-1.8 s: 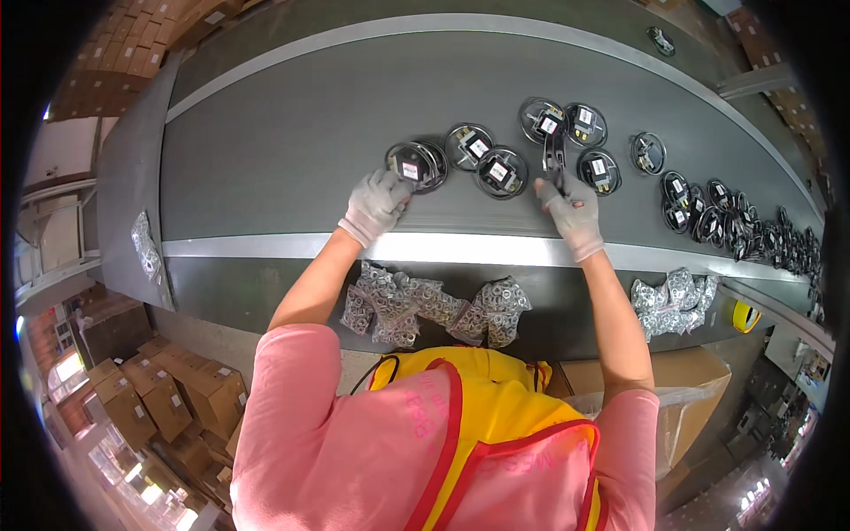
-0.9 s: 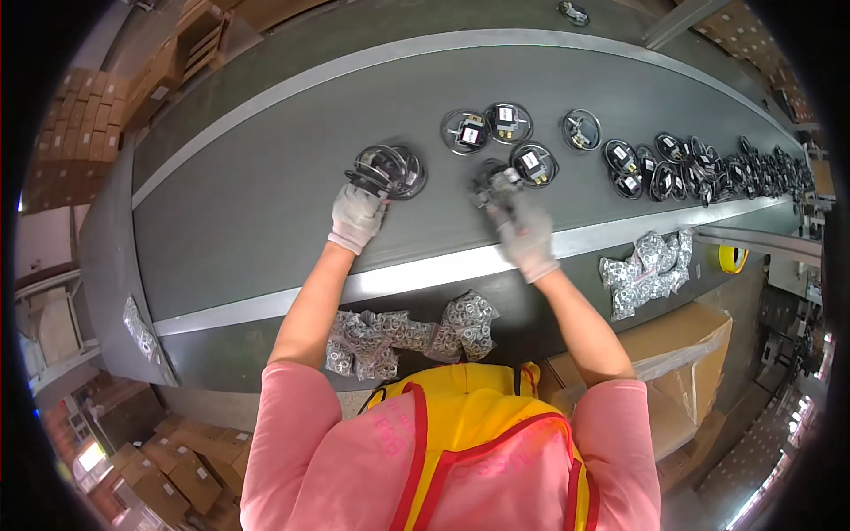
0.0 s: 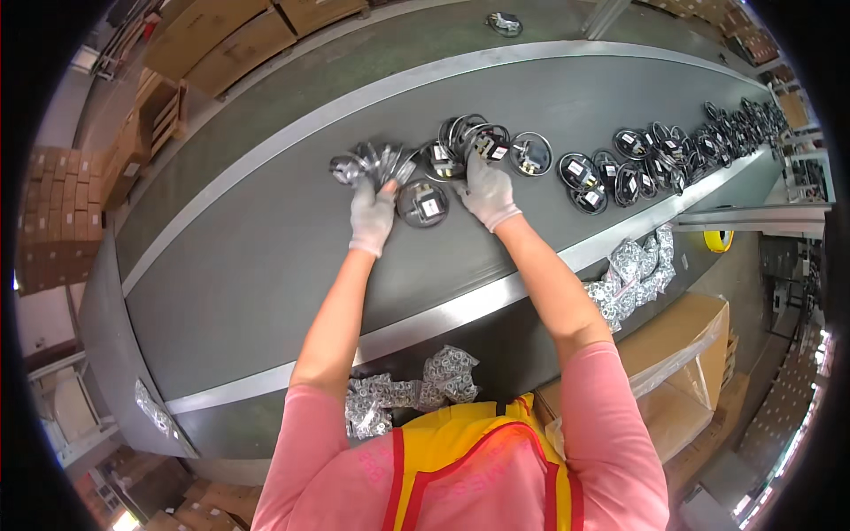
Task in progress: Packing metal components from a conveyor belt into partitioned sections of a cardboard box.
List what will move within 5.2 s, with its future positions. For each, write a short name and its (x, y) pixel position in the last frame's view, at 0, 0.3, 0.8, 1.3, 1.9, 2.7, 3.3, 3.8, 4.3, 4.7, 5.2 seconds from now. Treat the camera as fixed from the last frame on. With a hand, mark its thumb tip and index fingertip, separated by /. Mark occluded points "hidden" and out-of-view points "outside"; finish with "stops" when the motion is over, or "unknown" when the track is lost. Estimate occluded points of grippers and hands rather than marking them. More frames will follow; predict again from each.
bunch of coiled metal thermostats: (375, 165) (410, 213) (414, 212) (415, 209) (548, 236) (623, 343) (628, 338) (626, 337) (627, 336) (632, 347) (627, 336)
bunch of coiled metal thermostats: (474, 141) (505, 89) (526, 142) (525, 196) (684, 337) (638, 395) (632, 383) (635, 375) stops
left hand: (392, 185)/(376, 171) (420, 234)/(420, 223) (416, 234)/(422, 226) (418, 227)/(424, 218) (543, 252)/(541, 231) (629, 354)/(627, 335) (625, 332)/(628, 326) (619, 336)/(623, 323) (626, 329)/(626, 315) (619, 343)/(639, 329) (629, 326)/(626, 317)
right hand: (457, 182)/(474, 148) (493, 122)/(509, 104) (532, 144)/(540, 141) (502, 216)/(512, 180) (691, 352)/(701, 336) (637, 385)/(640, 388) (633, 401)/(633, 400) (628, 390)/(643, 388) (623, 390)/(639, 386) (625, 391)/(639, 387) (623, 390)/(631, 387)

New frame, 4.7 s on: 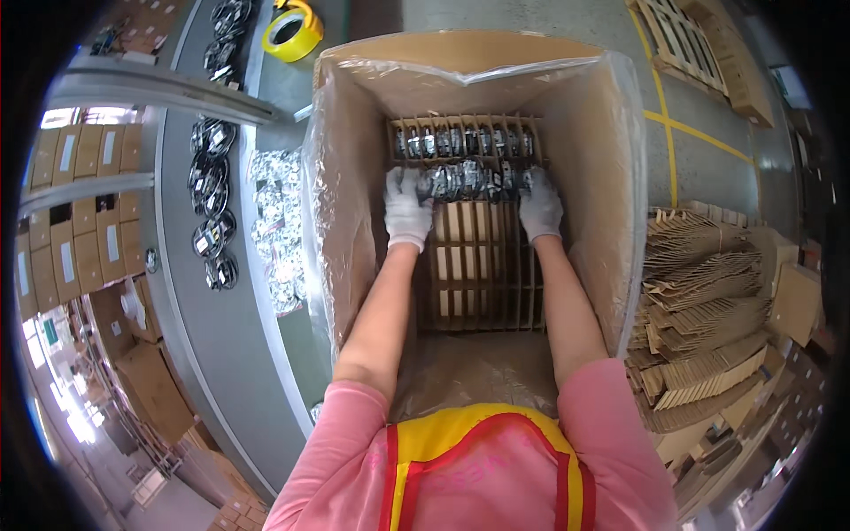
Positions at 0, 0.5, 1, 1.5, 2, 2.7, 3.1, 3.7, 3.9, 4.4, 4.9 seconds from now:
bunch of coiled metal thermostats: (441, 181) (432, 179) (434, 179) (436, 179) (434, 177) (427, 178) (429, 177) (428, 178) (430, 179) (423, 177) (414, 178)
bunch of coiled metal thermostats: (503, 181) (505, 179) (492, 177) (495, 178) (496, 174) (481, 171) (480, 167) (476, 172) (476, 172) (462, 168) (444, 165)
left hand: (427, 200)/(412, 171) (409, 181)/(403, 178) (416, 195)/(413, 188) (426, 193)/(417, 175) (446, 192)/(438, 177) (454, 188)/(446, 182) (456, 199)/(453, 192) (436, 200)/(427, 175) (439, 198)/(430, 171) (435, 198)/(428, 175) (438, 196)/(430, 181)
right hand: (522, 192)/(527, 167) (517, 195)/(520, 180) (512, 201)/(530, 192) (525, 197)/(537, 182) (532, 193)/(547, 177) (499, 185)/(507, 168) (482, 179)/(488, 173) (466, 198)/(475, 185) (471, 195)/(480, 195) (458, 166)/(467, 167) (442, 153)/(445, 159)

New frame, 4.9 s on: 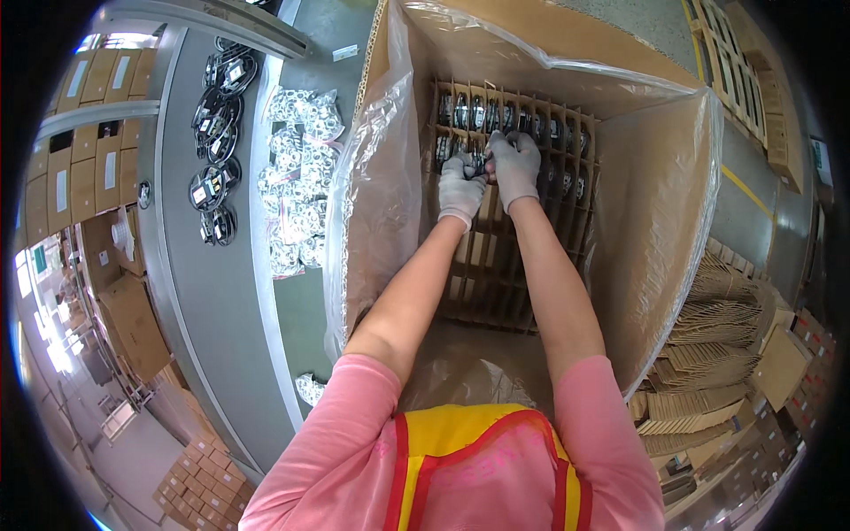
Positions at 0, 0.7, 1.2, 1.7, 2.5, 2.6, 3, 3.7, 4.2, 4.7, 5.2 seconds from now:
bunch of coiled metal thermostats: (458, 154) (467, 156) (469, 158) (465, 153) (469, 157) (469, 179) (469, 179) (469, 179) hidden hidden hidden
bunch of coiled metal thermostats: (534, 170) (562, 184) (602, 190) (566, 179) (565, 185) (564, 186) (526, 219) (526, 219) hidden hidden hidden
large plastic-lined cardboard box with partitions: (521, 196) (521, 196) (521, 196) (521, 196) (521, 196) (521, 196) (526, 229) (435, 281) (598, 76) (189, 42) (189, 42)
left hand: (474, 176)/(469, 158) (476, 188)/(470, 179) (473, 191)/(466, 181) (461, 179)/(458, 171) (456, 168)/(455, 151) (438, 143)/(438, 122) (388, 217)/(361, 167) (413, 320)/(409, 277) (313, 285)/(318, 273) (253, 185)/(255, 188) (210, 218)/(215, 213)
right hand: (495, 135)/(496, 141) (501, 126)/(499, 130) (500, 157)/(502, 144) (538, 160)/(527, 162) (490, 174)/(493, 159) (488, 177)/(489, 161) (405, 344)/(404, 325) (463, 272)/(451, 262) (587, 114)/(575, 93) (290, 68)/(292, 48) (218, 125)/(216, 104)

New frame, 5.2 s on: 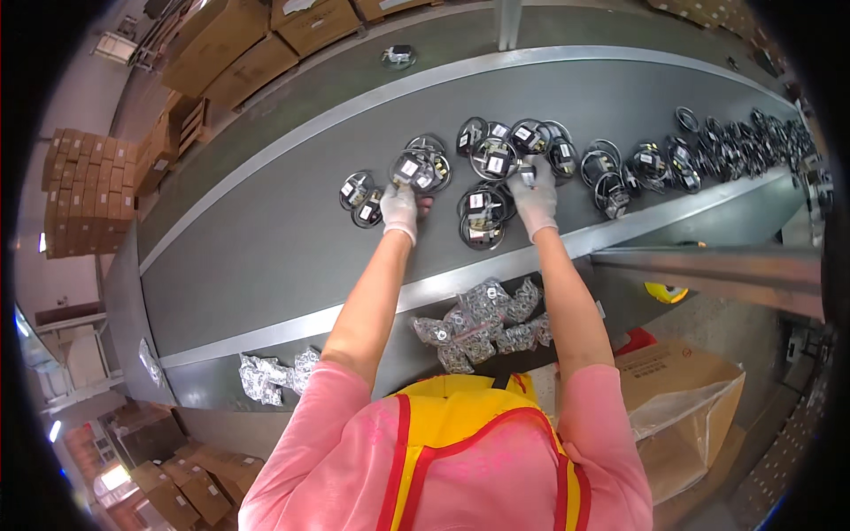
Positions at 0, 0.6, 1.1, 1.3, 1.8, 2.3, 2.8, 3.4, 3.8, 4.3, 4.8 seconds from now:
bunch of coiled metal thermostats: hidden (387, 291) (387, 291) (387, 291) (387, 291) (398, 291) (359, 271) (360, 271) (345, 279) (301, 258) (336, 258)
bunch of coiled metal thermostats: hidden (434, 235) (434, 235) (434, 235) (434, 235) (492, 240) (476, 241) (464, 237) (456, 229) (408, 207) (409, 234)
thermostat with coiled metal tube: (530, 137) (440, 107) stops
thermostat with coiled metal tube: hidden (482, 129) (464, 128) stops
thermostat with coiled metal tube: hidden (527, 135) (471, 167) stops
thermostat with coiled metal tube: hidden hidden (524, 213) (530, 221) (509, 167) stops
left hand: (406, 180)/(410, 179) (316, 234)/(319, 232) (327, 234)/(313, 232) (372, 270)/(353, 245) (356, 278)/(338, 264) (396, 300)/(381, 283) (394, 293)/(387, 278) (372, 306)/(368, 292) (345, 290)/(353, 290) (324, 267)/(321, 266) (344, 285)/(341, 277)
right hand: (512, 174)/(531, 159) (538, 108)/(546, 95) (505, 174)/(510, 165) (515, 205)/(521, 191) (453, 228)/(457, 201) (478, 187)/(481, 172) (477, 243)/(480, 219) (477, 273)/(467, 255) (457, 243)/(452, 243) (412, 231)/(412, 226) (414, 259)/(415, 251)

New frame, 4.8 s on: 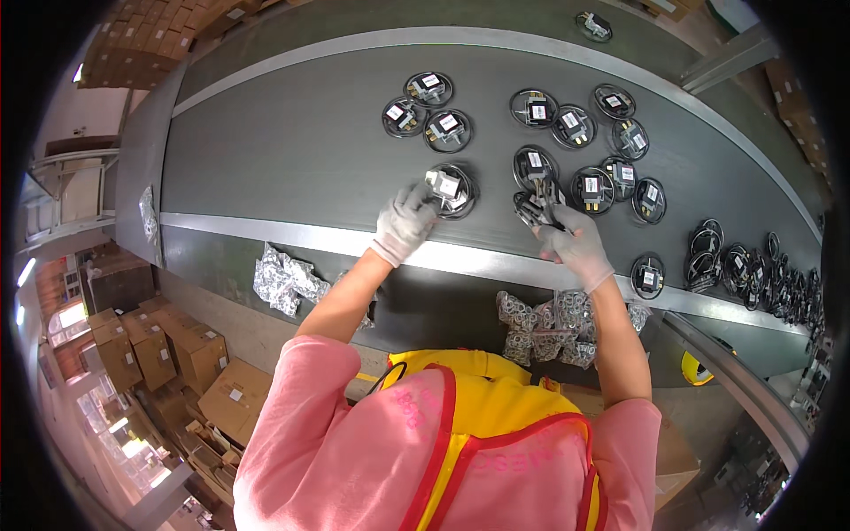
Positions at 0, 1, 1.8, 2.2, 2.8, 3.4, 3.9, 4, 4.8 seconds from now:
bunch of coiled metal thermostats: (448, 190) (512, 148) (443, 124) (423, 142) (342, 93) (373, 117) (417, 75) (428, 75) (558, 275)
bunch of coiled metal thermostats: (538, 206) (581, 214) (554, 169) (522, 80) (594, 92) (571, 115) (551, 121) (554, 119) (641, 443)
left hand: (432, 218)/(436, 209) (530, 195)/(514, 168) (457, 151)/(450, 137) (421, 179)/(422, 161) (373, 106)/(367, 102) (395, 143)/(388, 132) (437, 104)/(423, 83) (443, 109)/(430, 86) (529, 258)/(549, 237)
right hand: (534, 236)/(535, 226) (573, 250)/(579, 238) (539, 192)/(547, 178) (518, 115)/(526, 95) (589, 113)/(597, 110) (558, 142)/(569, 142) (543, 159)/(544, 139) (543, 153)/(548, 135) (616, 451)/(631, 445)

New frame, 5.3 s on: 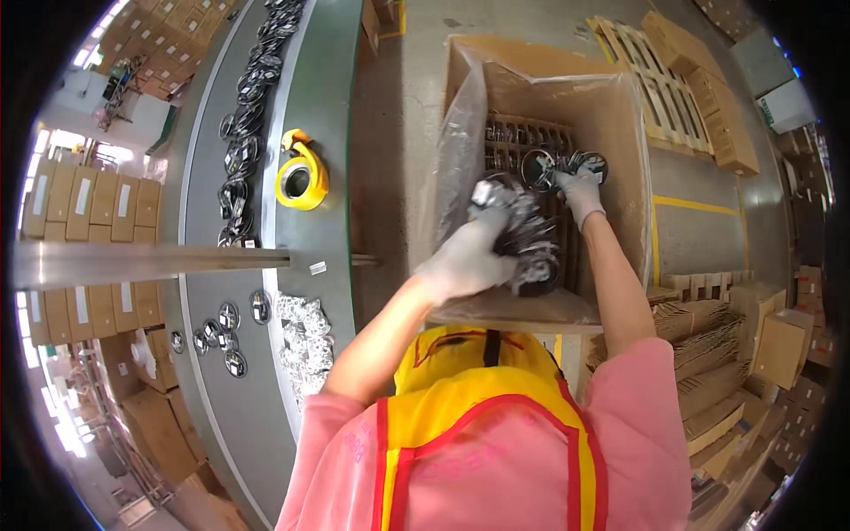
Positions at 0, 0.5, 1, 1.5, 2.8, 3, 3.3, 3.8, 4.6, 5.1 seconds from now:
bunch of coiled metal thermostats: (515, 232) (482, 198) (482, 197) (481, 195) (480, 196) (474, 196) (480, 197) (472, 199) (462, 197) (463, 202)
bunch of coiled metal thermostats: (563, 169) (557, 195) (544, 204) (540, 210) (539, 208) (531, 207) (539, 207) (527, 201) (518, 201) (527, 208)
left hand: (507, 265)/(508, 225) (502, 203)/(481, 196) (465, 195)/(467, 197) (468, 209)/(459, 194) (474, 199)/(453, 197) (468, 200)/(447, 195) (466, 201)/(448, 192) (460, 190)/(456, 195) (454, 199)/(441, 188) (446, 203)/(438, 204)
right hand: (552, 173)/(557, 174) (540, 198)/(549, 197) (560, 206)/(561, 200) (563, 215)/(567, 210) (561, 217)/(566, 200) (539, 220)/(547, 197) (555, 214)/(556, 212) (531, 216)/(542, 191) (535, 213)/(537, 197) (535, 219)/(540, 221)

